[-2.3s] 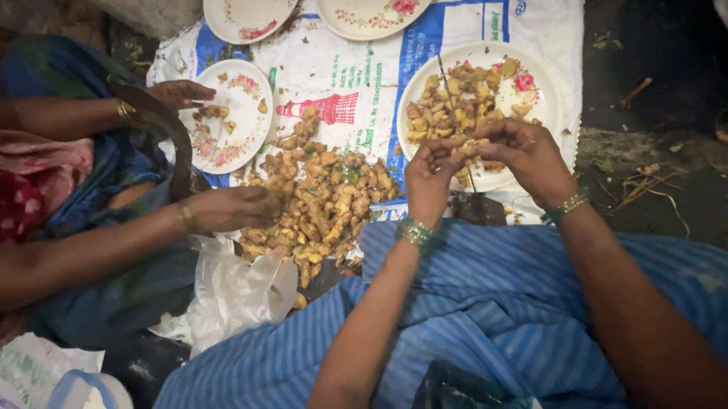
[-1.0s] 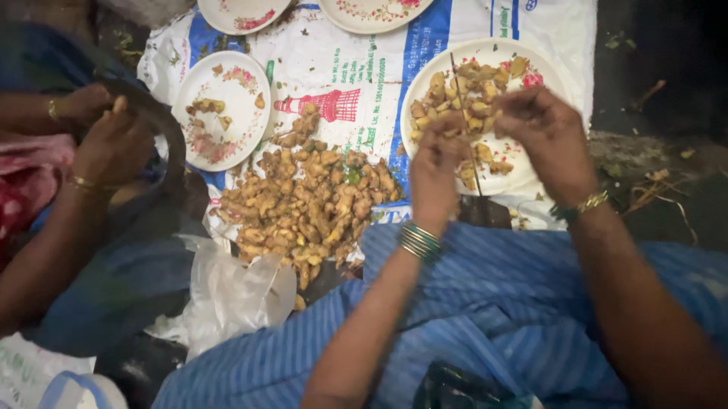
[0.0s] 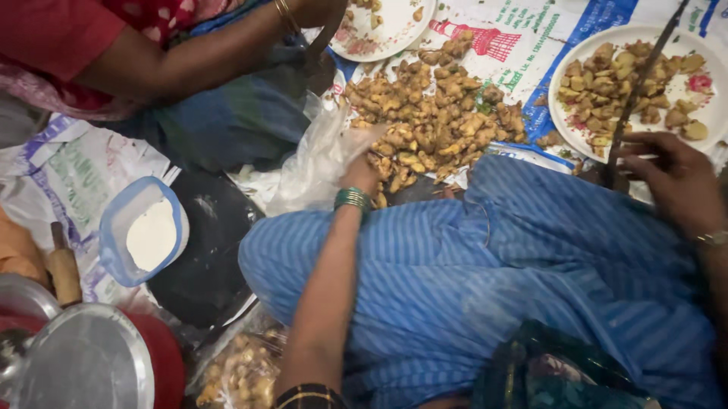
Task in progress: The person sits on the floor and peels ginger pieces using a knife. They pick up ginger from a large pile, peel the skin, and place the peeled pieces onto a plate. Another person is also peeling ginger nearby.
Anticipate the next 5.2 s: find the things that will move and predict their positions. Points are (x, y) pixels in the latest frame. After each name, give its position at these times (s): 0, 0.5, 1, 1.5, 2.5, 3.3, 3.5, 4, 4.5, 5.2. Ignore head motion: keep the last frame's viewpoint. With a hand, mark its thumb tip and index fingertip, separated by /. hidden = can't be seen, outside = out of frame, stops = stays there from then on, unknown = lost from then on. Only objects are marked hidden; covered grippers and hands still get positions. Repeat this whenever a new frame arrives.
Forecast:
handful of ginger roots: (412, 151) (418, 144) (441, 67) (464, 38) stops
slender ginger piece: hidden hidden hidden hidden hidden (615, 145) (627, 146) (589, 140) (658, 152) (663, 76)
left hand: (378, 167)/(369, 160) (395, 168)/(385, 141) (416, 90)/(404, 70) (471, 118)/(485, 71) (418, 103)/(421, 89) (519, 124)/(519, 110) (606, 145)/(607, 135) (573, 136)/(568, 141) (629, 136)/(632, 139) (645, 77)/(647, 70)
right hand: (624, 161)/(622, 140) (433, 171)/(427, 118) (444, 76)/(450, 31) (508, 117)/(516, 67) (488, 115)/(489, 106) (636, 149)/(622, 133) (660, 148)/(647, 140) outside unknown

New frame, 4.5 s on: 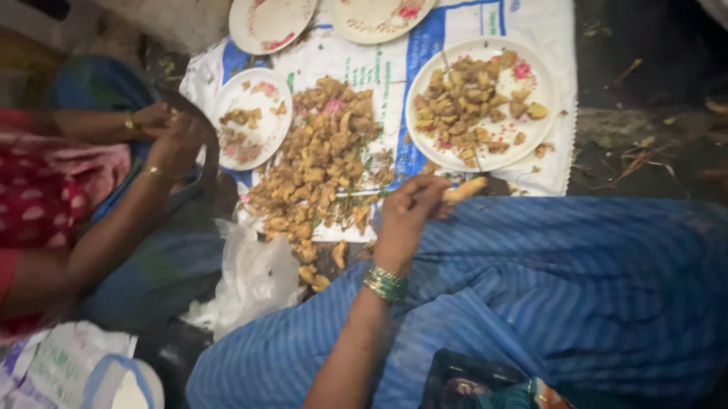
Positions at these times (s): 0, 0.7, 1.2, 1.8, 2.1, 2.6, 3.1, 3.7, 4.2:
slender ginger piece: (463, 191) (458, 119) (454, 105) (467, 117) (461, 119) hidden hidden hidden hidden
small ginger knob: hidden hidden hidden hidden hidden hidden hidden (351, 201) (420, 172)
left hand: (434, 188)/(443, 185) (448, 122)/(448, 116) (441, 103)/(445, 97) (457, 125)/(459, 116) (450, 119)/(450, 109) (405, 152)/(403, 142) (325, 200)/(322, 193) (355, 208)/(354, 198) (419, 183)/(420, 175)

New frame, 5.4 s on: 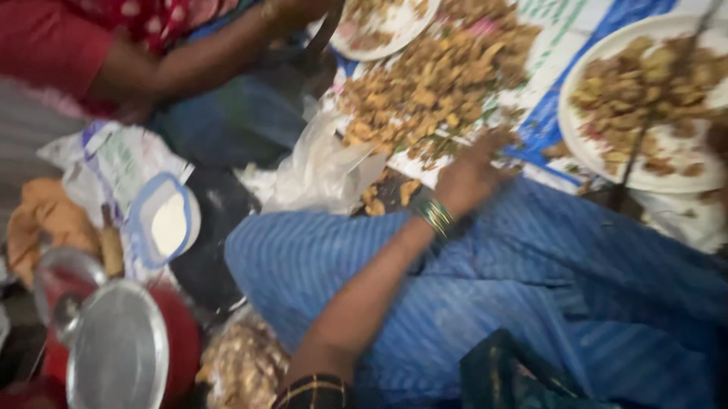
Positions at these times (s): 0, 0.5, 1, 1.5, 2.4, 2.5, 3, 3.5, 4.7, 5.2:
ginger piece: (408, 190) (427, 186) (596, 153) outside outside outside outside hidden hidden hidden
knobby ginger piece: hidden hidden hidden hidden hidden hidden hidden (498, 57) (709, 104) (698, 97)
left hand: (509, 171)/(506, 136) (428, 191)/(419, 177) (554, 160)/(560, 149) (670, 116)/(668, 108) (701, 89)/(704, 67) (696, 87)/(700, 69) (697, 44)/(703, 21) (504, 66)/(506, 45) (679, 110)/(675, 99) (670, 91)/(670, 82)
right hand: (619, 159)/(612, 142) (617, 162)/(619, 139) (652, 172)/(649, 125) (720, 116)/(720, 98) outside outside outside outside outside (725, 92)/outside

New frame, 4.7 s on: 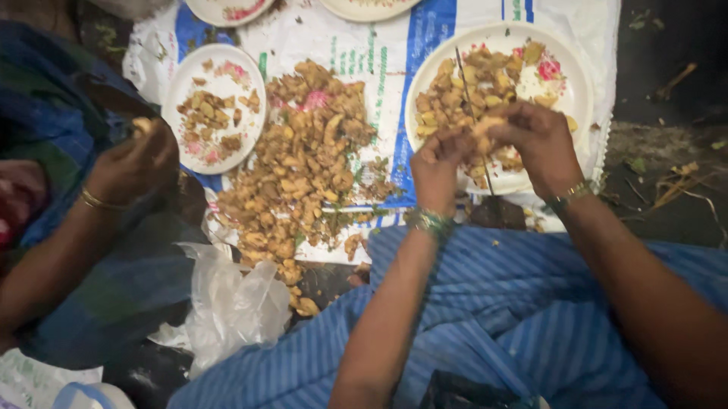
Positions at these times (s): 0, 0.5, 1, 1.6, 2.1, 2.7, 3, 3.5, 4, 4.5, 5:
knobby ginger piece: (483, 132) (477, 125) (484, 124) (478, 130) (479, 132) (470, 110) (453, 144) (463, 155) hidden hidden hidden
elongated ginger piece: hidden hidden hidden hidden hidden hidden hidden hidden hidden (316, 153) (423, 178)
left hand: (469, 142)/(464, 133) (459, 127)/(457, 119) (462, 139)/(454, 124) (472, 139)/(468, 127) (473, 135)/(466, 128) (448, 112)/(447, 111) (447, 151)/(446, 144) (452, 152)/(455, 149) (364, 118)/(346, 97) (332, 165)/(319, 147) (414, 187)/(410, 165)
right hand: (496, 132)/(493, 120) (488, 120)/(490, 110) (502, 128)/(495, 107) (496, 129)/(492, 120) (498, 116)/(492, 113) (497, 104)/(493, 98) (500, 125)/(493, 108) (482, 158)/(481, 150) (545, 106)/(555, 64) (587, 85)/(600, 45) (487, 175)/(475, 135)

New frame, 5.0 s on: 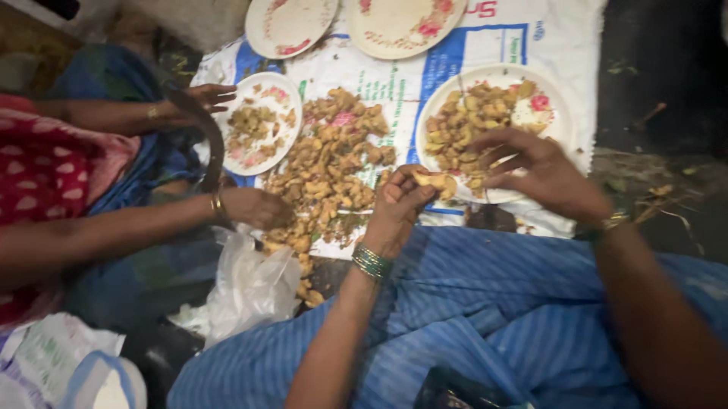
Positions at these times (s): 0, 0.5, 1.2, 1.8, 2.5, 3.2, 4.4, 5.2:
elongated ginger piece: (435, 182) (481, 160) (465, 136) (483, 158) (476, 167) hidden hidden hidden
ginger piece: hidden hidden hidden hidden hidden (382, 171) (389, 174) (426, 165)
left hand: (426, 189)/(424, 170) (466, 168)/(464, 160) (458, 138)/(455, 122) (477, 158)/(474, 150) (465, 160)/(464, 155) (388, 176)/(380, 166) (398, 177)/(392, 163) (439, 177)/(419, 149)
right hand: (491, 176)/(482, 143) (489, 159)/(485, 152) (503, 139)/(500, 130) (496, 149)/(495, 144) (483, 157)/(485, 150) (532, 122)/(542, 102) (487, 119)/(483, 101) (432, 166)/(430, 158)

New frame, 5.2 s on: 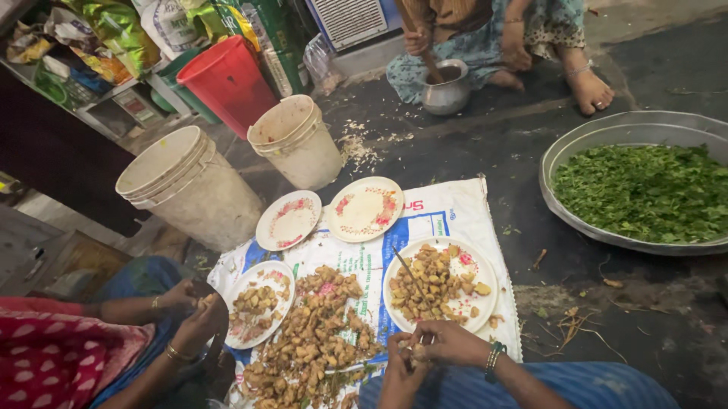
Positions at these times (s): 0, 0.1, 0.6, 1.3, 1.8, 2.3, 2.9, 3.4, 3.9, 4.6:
ginger piece: (415, 351) (414, 352) (413, 351) (409, 346) (432, 337) (455, 328) (439, 313) (453, 321) stops
left hand: (429, 362)/(409, 336) (429, 364)/(409, 336) (425, 362)/(410, 335) (415, 355)/(416, 367) (423, 364)/(406, 338) (450, 336)/(447, 326) (436, 312)/(433, 301) (451, 330)/(448, 320) (453, 317)/(448, 310) (461, 329)/(452, 316)
right hand: (419, 353)/(418, 345) (420, 353)/(418, 346) (417, 347)/(419, 340) (418, 345)/(417, 342) (461, 332)/(457, 322) (464, 332)/(458, 319) (466, 306)/(463, 292) (463, 325)/(460, 314) (464, 306)/(462, 304) (468, 318)/(464, 313)

